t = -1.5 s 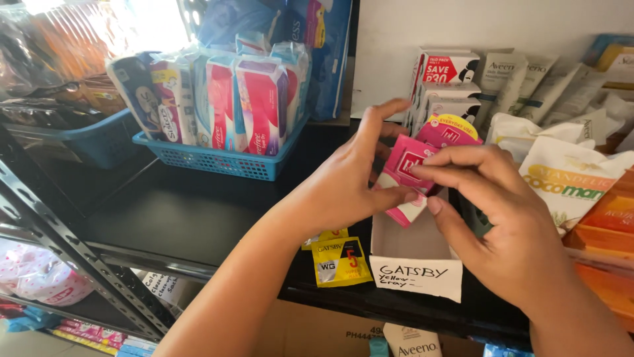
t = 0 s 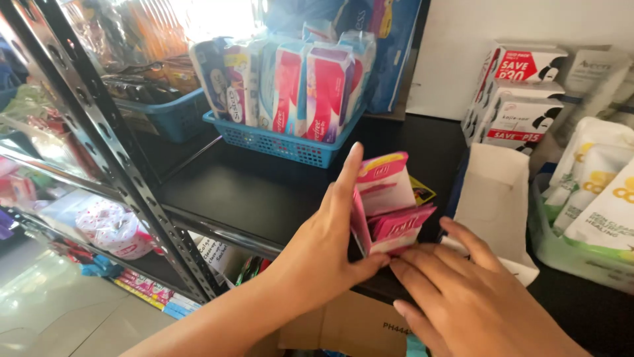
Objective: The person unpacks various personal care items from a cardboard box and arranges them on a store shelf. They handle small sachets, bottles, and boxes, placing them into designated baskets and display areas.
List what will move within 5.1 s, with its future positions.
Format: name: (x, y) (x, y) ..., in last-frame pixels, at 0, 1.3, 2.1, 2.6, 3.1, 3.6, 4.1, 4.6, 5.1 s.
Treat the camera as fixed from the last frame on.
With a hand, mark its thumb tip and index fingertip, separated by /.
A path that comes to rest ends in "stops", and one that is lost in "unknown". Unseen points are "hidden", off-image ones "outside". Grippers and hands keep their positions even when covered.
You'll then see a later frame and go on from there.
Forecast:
pink pH Care display box: (384, 203) (438, 200) (354, 185) (350, 187) (436, 206) (543, 166) (598, 136) (589, 179) (545, 199)
long white and blue cardboard tray labeled Gatsby: (492, 208) (492, 208) (492, 208) (492, 208) (506, 204) (515, 259) (530, 255) (540, 263) (540, 263)
bunch of pink pH Care sachets: (401, 224) (444, 224) (428, 203) (405, 233) (464, 261) stops
left hand: (384, 261)/(348, 145) (403, 242)/(418, 167) (357, 239)/(315, 144) (362, 236)/(302, 139) (429, 271)/(373, 144) (528, 228)/(479, 106) (574, 188)/(559, 86) (558, 223)/(530, 134) (528, 219)/(495, 176)
right hand: (402, 309)/(397, 263) (456, 253)/(450, 202) (440, 240)/(447, 230) (396, 286)/(418, 228) (513, 275)/(520, 238) (536, 306)/(523, 283) (563, 306)/(555, 283) (572, 240)/(572, 206) (563, 237)/(561, 216)

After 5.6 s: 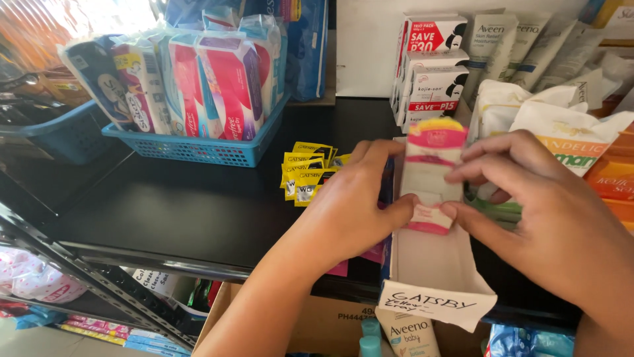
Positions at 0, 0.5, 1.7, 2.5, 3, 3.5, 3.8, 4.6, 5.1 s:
pink pH Care display box: (430, 178) (432, 166) (386, 146) stops
bunch of pink pH Care sachets: (354, 261) (354, 261) (331, 232) (332, 218) (332, 215) (326, 224) (321, 218) (321, 196) (321, 196)
pink pH Care sachet: hidden hidden (356, 227) (359, 221) (360, 223) (348, 211) (343, 177) (481, 167) (470, 161)
left hand: (413, 203)/(401, 147) (411, 203)/(403, 172) (338, 281)/(341, 192) (354, 260)/(336, 200) (347, 247)/(331, 194) (341, 236)/(325, 199) (357, 205)/(338, 188) (453, 227)/(434, 172) (436, 199)/(425, 149)
right hand: (454, 215)/(454, 179) (442, 226)/(445, 208) (374, 215)/(373, 170) (376, 232)/(379, 190) (380, 228)/(369, 183) (361, 191)/(361, 181) (385, 165)/(387, 154) (488, 153)/(482, 128) (484, 151)/(515, 112)

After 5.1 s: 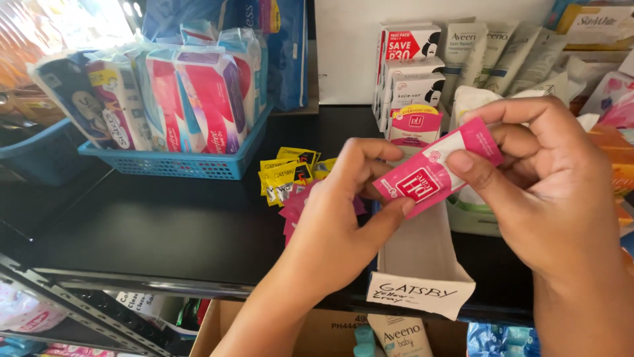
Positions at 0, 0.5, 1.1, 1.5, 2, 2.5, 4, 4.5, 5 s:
pink pH Care sachet: (438, 169) (412, 191) (436, 174) (431, 174) (424, 197) (416, 202) (423, 181) (428, 170) (430, 165)
left hand: (412, 206)/(398, 157) (388, 180)/(372, 153) (421, 211)/(408, 185) (416, 215)/(405, 206) (415, 220)/(408, 202) (411, 211)/(411, 186) (428, 239)/(402, 191) (407, 207)/(390, 194) (400, 202)/(390, 190)
right hand: (455, 156)/(482, 118) (435, 194)/(426, 178) (450, 196)/(439, 184) (437, 225)/(422, 193) (437, 241)/(419, 221) (435, 220)/(419, 198) (445, 208)/(436, 183) (453, 177)/(439, 161) (437, 188)/(434, 155)

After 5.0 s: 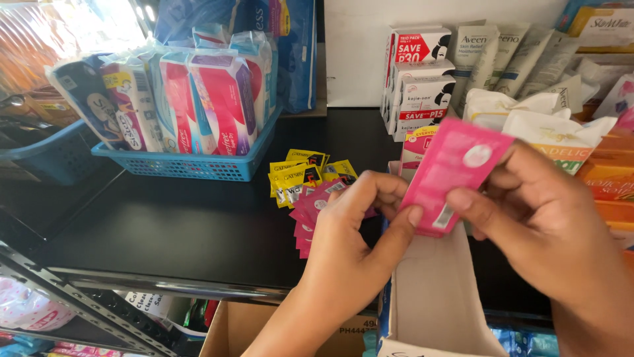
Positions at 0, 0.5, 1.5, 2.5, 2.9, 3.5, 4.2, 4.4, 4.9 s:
pink pH Care display box: (416, 159) (416, 159) (421, 188) (418, 196) (417, 192) (416, 185) (416, 185) (417, 185) (417, 191)
pink pH Care sachet: (454, 177) (447, 178) (444, 154) (432, 158) (420, 162) (416, 175) (415, 175) (417, 175) (419, 181)
left hand: (419, 212)/(409, 200) (416, 205)/(424, 192) (396, 231)/(418, 155) (399, 237)/(410, 170) (399, 237)/(413, 179) (396, 238)/(411, 181) (398, 236)/(412, 182) (401, 236)/(414, 183) (400, 239)/(414, 187)
right hand: (456, 197)/(452, 162) (460, 195)/(471, 176) (461, 168)/(480, 142) (460, 177)/(445, 167) (451, 187)/(432, 171) (447, 182)/(433, 155) (437, 185)/(436, 153) (438, 188)/(434, 155) (457, 174)/(445, 159)

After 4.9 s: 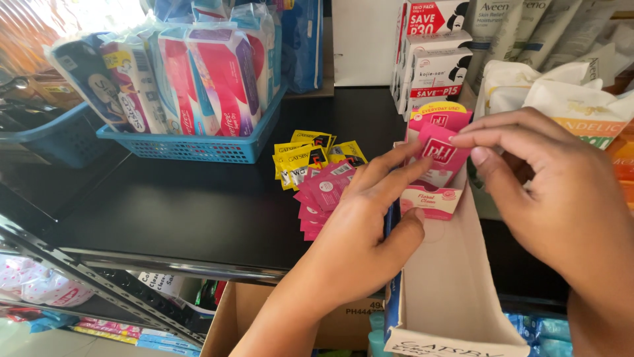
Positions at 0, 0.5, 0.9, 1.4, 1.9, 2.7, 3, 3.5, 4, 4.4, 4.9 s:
pink pH Care display box: (434, 169) (418, 161) stops
bunch of pink pH Care sachets: (321, 198) (321, 198) (323, 209) (320, 217) (314, 212) (286, 197) stops
pink pH Care sachet: (436, 159) (427, 155) (407, 156) stops
pink pH Care sachet: hidden hidden (345, 190) (348, 188) (335, 174) (474, 171) (459, 162) (458, 172) (447, 154) (448, 138) (468, 158)
left hand: (414, 221)/(430, 165) (391, 199)/(397, 157) (321, 196)/(312, 171) (323, 205)/(305, 174) (317, 190)/(300, 174) (463, 220)/(436, 162) (441, 186)/(423, 148) (449, 181)/(442, 153) (436, 172)/(430, 160) (433, 166)/(429, 151) (422, 152)/(437, 117)
right hand: (479, 150)/(465, 134) (460, 152)/(450, 126) (389, 161)/(382, 146) (375, 200)/(357, 162) (364, 173)/(355, 153) (491, 141)/(474, 126) (511, 143)/(477, 116) (473, 161)/(495, 97) (461, 162)/(461, 147) (455, 167)/(458, 146) (475, 149)/(470, 128)

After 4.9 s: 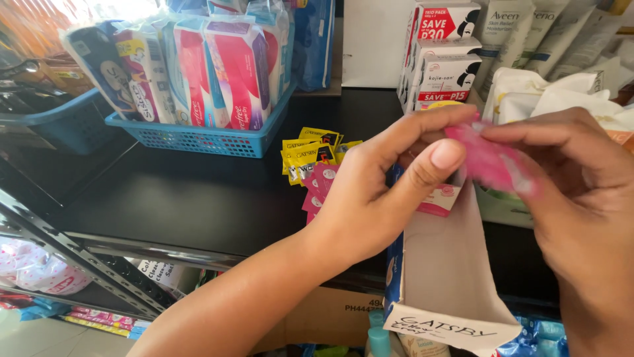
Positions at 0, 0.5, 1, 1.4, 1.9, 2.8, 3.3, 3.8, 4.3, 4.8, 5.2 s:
pink pH Care display box: (439, 174) (439, 174) (439, 174) (441, 164) (447, 184) (456, 197) (455, 192) (457, 193) (455, 193) (456, 193) (449, 196)
bunch of pink pH Care sachets: (318, 188) (318, 188) (318, 188) (318, 188) (318, 188) (318, 188) (318, 188) (318, 188) (318, 188) (318, 188) (344, 207)
pink pH Care sachet: (492, 161) (477, 140) (481, 141) (489, 141) (486, 142) (463, 169) (454, 177) (454, 181) (453, 184) (455, 183) (446, 184)
left hand: (454, 152)/(464, 120) (446, 173)/(425, 130) (467, 202)/(453, 139) (451, 205)/(447, 185) (455, 223)/(435, 217) (452, 230)/(443, 219) (436, 217)/(427, 210) (431, 205)/(430, 187) (431, 209)/(431, 185) (430, 213)/(431, 186) (365, 188)/(365, 164)
right hand: (497, 153)/(494, 133) (538, 163)/(499, 130) (507, 173)/(492, 145) (493, 157)/(490, 138) (482, 163)/(514, 136) (471, 189)/(482, 119) (479, 178)/(485, 157) (485, 176)/(484, 151) (479, 174)/(485, 157) (478, 173)/(482, 152) (456, 160)/(456, 144)

